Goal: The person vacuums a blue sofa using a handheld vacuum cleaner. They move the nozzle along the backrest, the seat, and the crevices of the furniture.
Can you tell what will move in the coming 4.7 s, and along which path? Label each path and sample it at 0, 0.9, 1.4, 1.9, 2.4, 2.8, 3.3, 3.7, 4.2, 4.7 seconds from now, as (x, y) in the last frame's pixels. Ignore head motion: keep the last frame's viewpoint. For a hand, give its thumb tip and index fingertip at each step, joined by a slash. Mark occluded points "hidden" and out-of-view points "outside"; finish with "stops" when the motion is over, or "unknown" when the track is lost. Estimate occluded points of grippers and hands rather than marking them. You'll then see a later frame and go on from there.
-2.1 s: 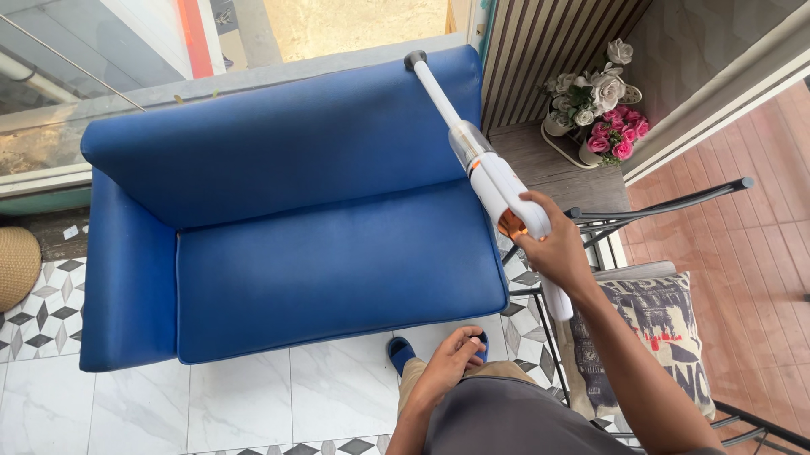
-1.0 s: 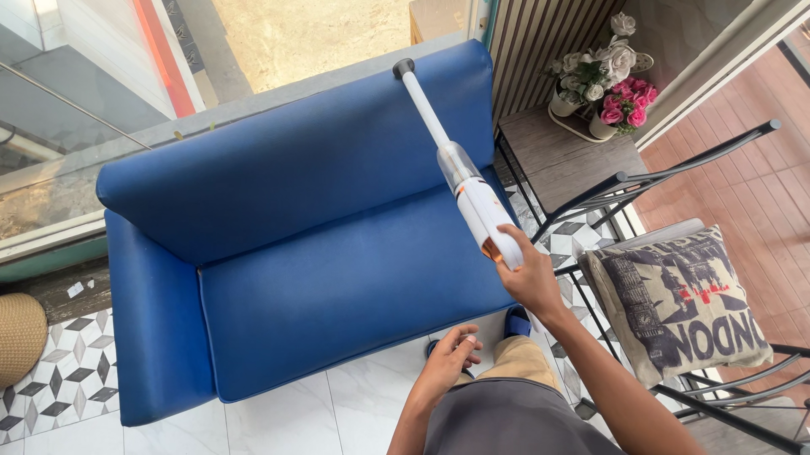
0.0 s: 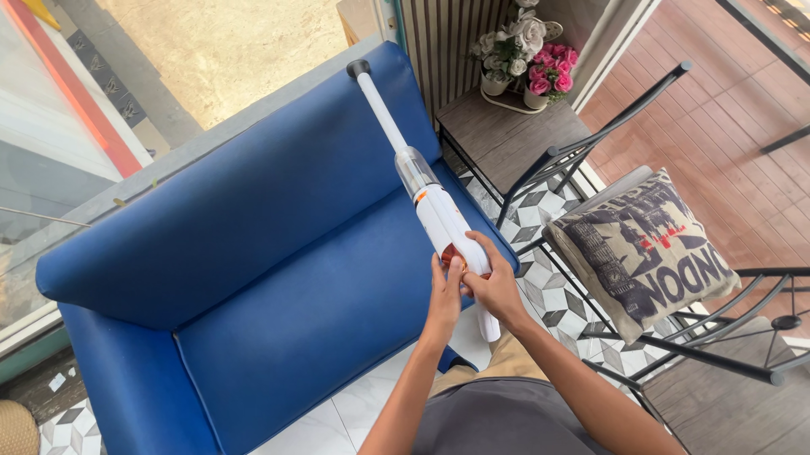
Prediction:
white handheld vacuum cleaner: (430, 202) (452, 228) (440, 211) (442, 203) (476, 223) (481, 220) (492, 258) (470, 209) (470, 248) (468, 259)
left hand: (455, 260)/(445, 250) (500, 282)/(501, 285) (484, 268)/(485, 267) (483, 256)/(484, 254) (530, 284)/(529, 284) (545, 278)/(542, 278) (544, 311)/(538, 316) (532, 277)/(523, 286) (532, 314)/(523, 317) (529, 323)/(519, 328)
right hand: (465, 272)/(465, 237) (492, 283)/(471, 257) (500, 283)/(477, 252) (506, 283)/(480, 250) (514, 257)/(491, 232) (508, 255)/(498, 226) (503, 290)/(501, 258) (480, 253)/(486, 202) (472, 283)/(483, 236) (472, 289)/(481, 248)

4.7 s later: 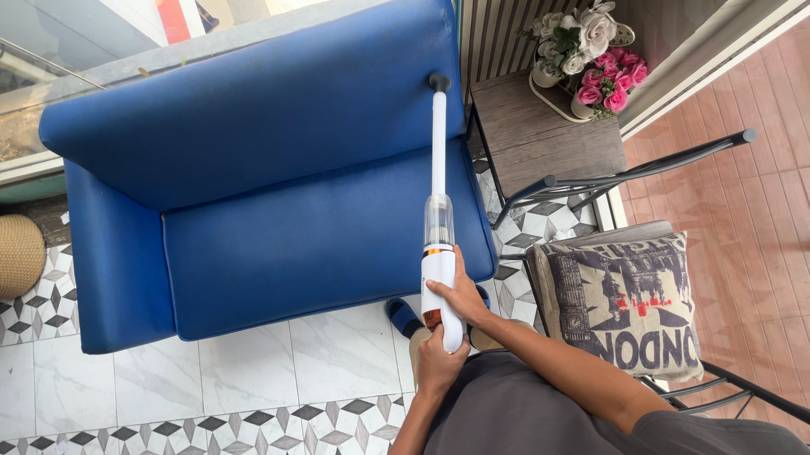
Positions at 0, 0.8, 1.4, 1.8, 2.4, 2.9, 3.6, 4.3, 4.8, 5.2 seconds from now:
white handheld vacuum cleaner: (438, 253) (410, 268) (415, 228) (399, 251) (425, 226) (397, 248) (427, 231) (429, 246) (388, 256) (423, 251)
left hand: (465, 336)/(455, 336) (432, 354)/(418, 356) (427, 319)/(412, 317) (411, 338)/(402, 339) (433, 311)/(421, 305) (405, 328)/(395, 331) (436, 306)/(424, 302) (435, 321)/(421, 316) (397, 333)/(382, 329) (432, 324)/(416, 322)
right hand: (430, 283)/(460, 245) (405, 291)/(432, 259) (405, 257)/(437, 222) (389, 279)/(423, 246) (416, 248)/(448, 219) (387, 272)/(420, 245) (420, 247)/(436, 224) (426, 262)/(433, 243) (389, 269)/(397, 251) (428, 267)/(428, 252)

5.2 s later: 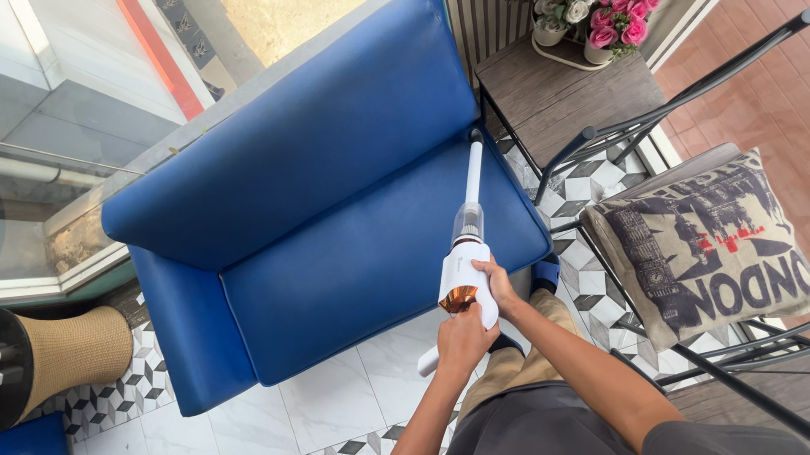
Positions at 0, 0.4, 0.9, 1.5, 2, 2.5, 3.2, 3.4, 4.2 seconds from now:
white handheld vacuum cleaner: (467, 248) (465, 227) (447, 294) (445, 290) (441, 284) (450, 298) (488, 275) (487, 268) (501, 258)
left hand: (495, 321)/(477, 321) (490, 298)/(474, 295) (465, 350)/(470, 355) (473, 335)/(474, 337) (470, 320)/(474, 325) (483, 343)/(486, 347) (529, 314)/(529, 317) (524, 301)/(524, 304) (536, 298)/(538, 302)
right hand: (475, 264)/(471, 249) (473, 236)/(467, 230) (451, 301)/(461, 282) (485, 386)/(484, 369) (475, 372)/(477, 369) (488, 396)/(490, 381) (536, 374)/(539, 371) (524, 350)/(532, 357) (540, 341)/(538, 348)

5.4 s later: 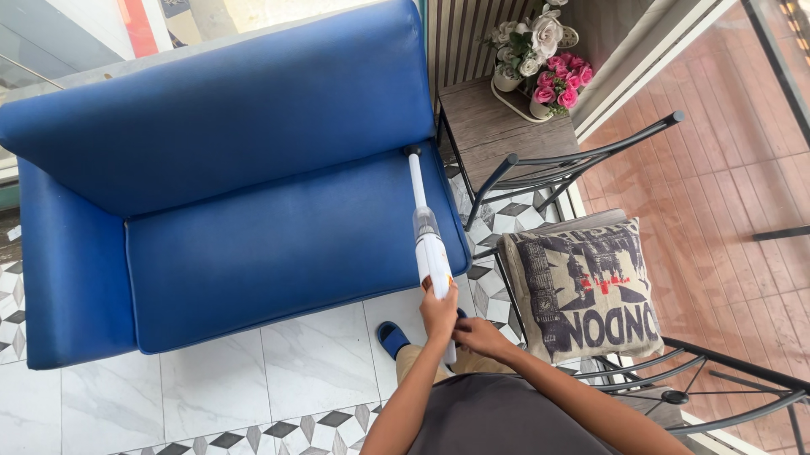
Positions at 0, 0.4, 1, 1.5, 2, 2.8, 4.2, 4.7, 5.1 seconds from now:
white handheld vacuum cleaner: (429, 244) (427, 268) (421, 264) (401, 244) (409, 273) (397, 270) (394, 288) (397, 257) (392, 261)
left hand: (454, 284)/(451, 286) (452, 314)/(451, 320) (445, 306)/(444, 310) (427, 274)/(429, 282) (432, 318)/(434, 322) (420, 311)/(422, 316) (421, 329)/(424, 333) (428, 288)/(430, 296) (420, 296)/(417, 299)
right hand: (453, 334)/(450, 334) (453, 368)/(455, 368) (449, 349)/(446, 346) (450, 341)/(446, 321) (447, 343)/(444, 313) (448, 338)/(443, 313) (450, 342)/(444, 322) (445, 347)/(441, 332) (442, 353)/(438, 342)

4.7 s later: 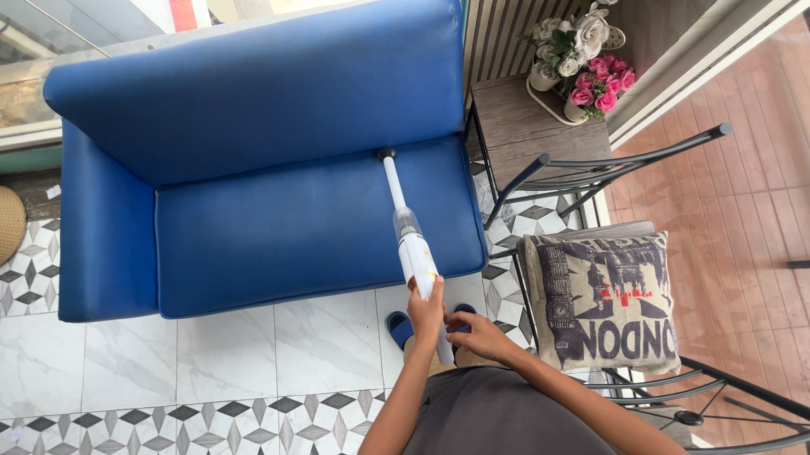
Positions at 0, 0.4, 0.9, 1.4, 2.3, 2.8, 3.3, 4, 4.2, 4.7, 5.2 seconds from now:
white handheld vacuum cleaner: (413, 244) (407, 247) (394, 269) (392, 235) (370, 250) (363, 261) (386, 270) (390, 187) (394, 214) (392, 228) (398, 242)
left hand: (440, 277)/(441, 286) (431, 285)/(427, 288) (417, 311)/(420, 320) (417, 266)/(417, 276) (396, 284)/(395, 289) (379, 292)/(390, 291) (376, 298)/(384, 305) (400, 198)/(398, 208) (403, 226)/(403, 233) (406, 241)/(400, 248) (413, 253)/(400, 259)
right hand: (450, 338)/(447, 323) (447, 343)/(443, 332) (447, 338)/(443, 326) (447, 340)/(443, 330) (392, 361)/(391, 346) (386, 352)/(398, 311) (396, 316)/(399, 291) (399, 252)/(402, 229) (406, 279)/(406, 255) (409, 295)/(408, 271) (410, 302)/(412, 282)

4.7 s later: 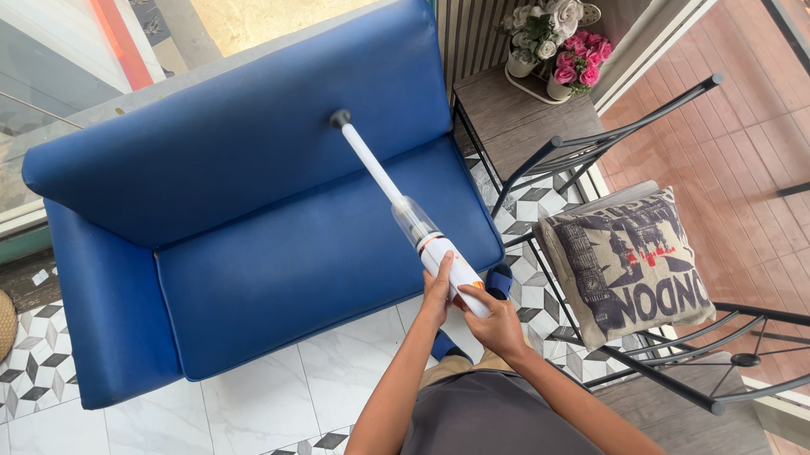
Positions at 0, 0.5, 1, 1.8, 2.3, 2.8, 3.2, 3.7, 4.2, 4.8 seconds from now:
white handheld vacuum cleaner: (433, 248) (438, 260) (439, 236) (454, 254) (455, 249) (458, 229) (460, 244) (474, 227) (476, 264) (486, 224)
left hand: (449, 257)/(439, 264) (456, 268)/(439, 275) (456, 246)/(443, 251) (470, 260)/(461, 264) (472, 260)/(455, 265) (475, 242)/(461, 243) (475, 254)/(458, 256) (489, 239)/(475, 241) (489, 274)/(483, 277) (502, 240)/(484, 241)
right hand: (469, 311)/(462, 288) (467, 318)/(463, 297) (472, 300)/(467, 278) (485, 314)/(479, 292) (486, 313)/(480, 289) (490, 300)/(485, 275) (486, 306)/(483, 281) (502, 296)/(499, 271) (501, 321)/(501, 300) (510, 295)/(507, 269)

